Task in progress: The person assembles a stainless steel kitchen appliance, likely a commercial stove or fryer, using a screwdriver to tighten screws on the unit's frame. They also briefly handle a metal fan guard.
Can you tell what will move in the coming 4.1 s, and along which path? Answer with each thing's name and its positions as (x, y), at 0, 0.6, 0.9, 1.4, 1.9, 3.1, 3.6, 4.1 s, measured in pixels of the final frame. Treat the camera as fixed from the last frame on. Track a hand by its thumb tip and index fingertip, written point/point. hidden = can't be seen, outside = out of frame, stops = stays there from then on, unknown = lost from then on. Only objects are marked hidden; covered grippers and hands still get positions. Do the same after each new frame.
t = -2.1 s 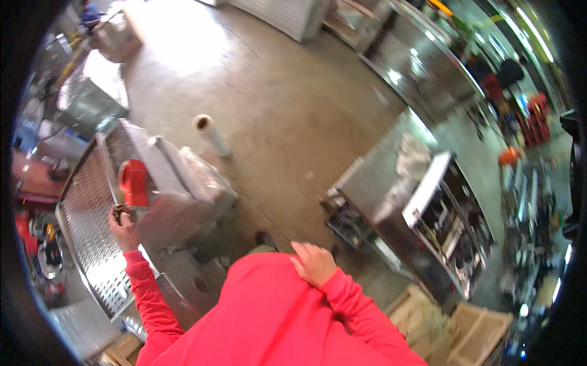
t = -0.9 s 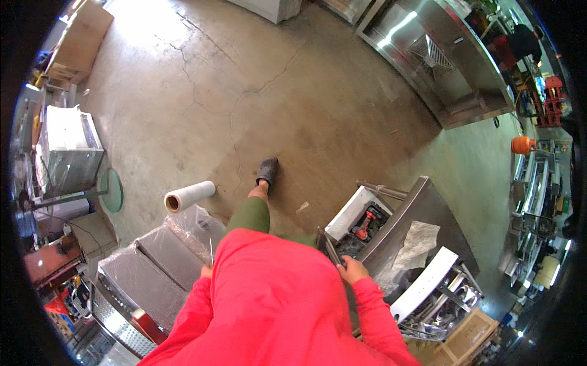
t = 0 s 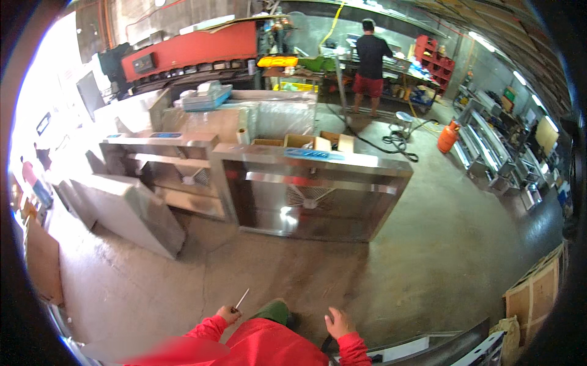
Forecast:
screwdriver: (239, 302) (353, 230) (413, 214) (402, 184) (391, 149) hidden hidden hidden
left hand: (240, 314)/(236, 315) (353, 234)/(345, 237) (411, 215)/(406, 220) (404, 186)/(398, 193) (395, 153)/(393, 155) (298, 51)/(293, 54) (331, 102)/(327, 105) (362, 124)/(359, 126)
right hand: (326, 318)/(331, 309) (400, 267)/(400, 272) (430, 240)/(429, 247) (447, 176)/(447, 177) (422, 142)/(420, 144) (379, 101)/(378, 103) (378, 98)/(378, 100) (365, 96)/(361, 96)

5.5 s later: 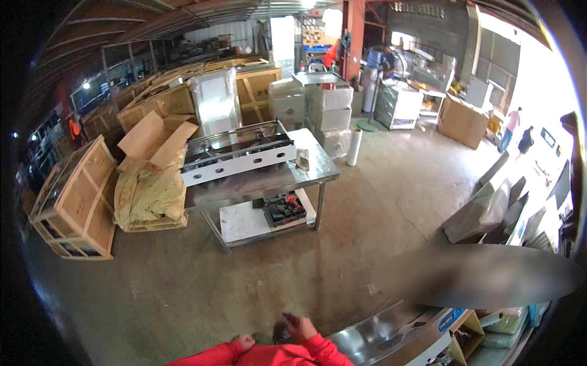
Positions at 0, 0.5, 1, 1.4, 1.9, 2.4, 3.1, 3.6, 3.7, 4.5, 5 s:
stainless steel two-burner gas stove: (238, 153) (238, 153) (238, 153) (238, 153) (238, 153) (238, 153) (238, 153) (246, 172) (256, 174) (243, 141) (242, 136)
left hand: (253, 339)/(251, 339) (301, 227)/(299, 228) (300, 178)/(289, 173) (321, 184)/(313, 183) (314, 158)/(307, 164) (297, 147)/(298, 153) (308, 154)/(303, 167) (303, 147)/(299, 157) (300, 148)/(297, 158) (293, 126)/(288, 132) (292, 131)/(289, 134)
right hand: (281, 321)/(282, 315) (337, 230)/(335, 226) (381, 193)/(382, 194) (381, 152)/(378, 151) (339, 126)/(336, 126) (288, 114)/(285, 116) (193, 126)/(193, 136) (181, 193)/(183, 200) (183, 194)/(186, 200) (174, 161)/(180, 165) (186, 143)/(191, 149)

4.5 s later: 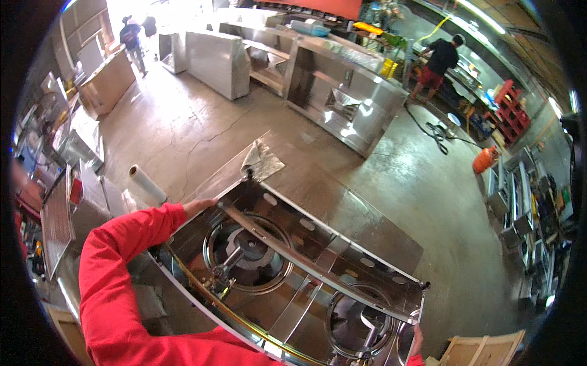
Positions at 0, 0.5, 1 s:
stainless steel two-burner gas stove: (293, 284) (271, 308) (281, 296)
left hand: (215, 199)/(223, 213) (201, 225)/(203, 234) (213, 221)/(213, 228)
right hand: (418, 327)/(406, 325) (390, 350)/(377, 346) (395, 334)/(382, 336)

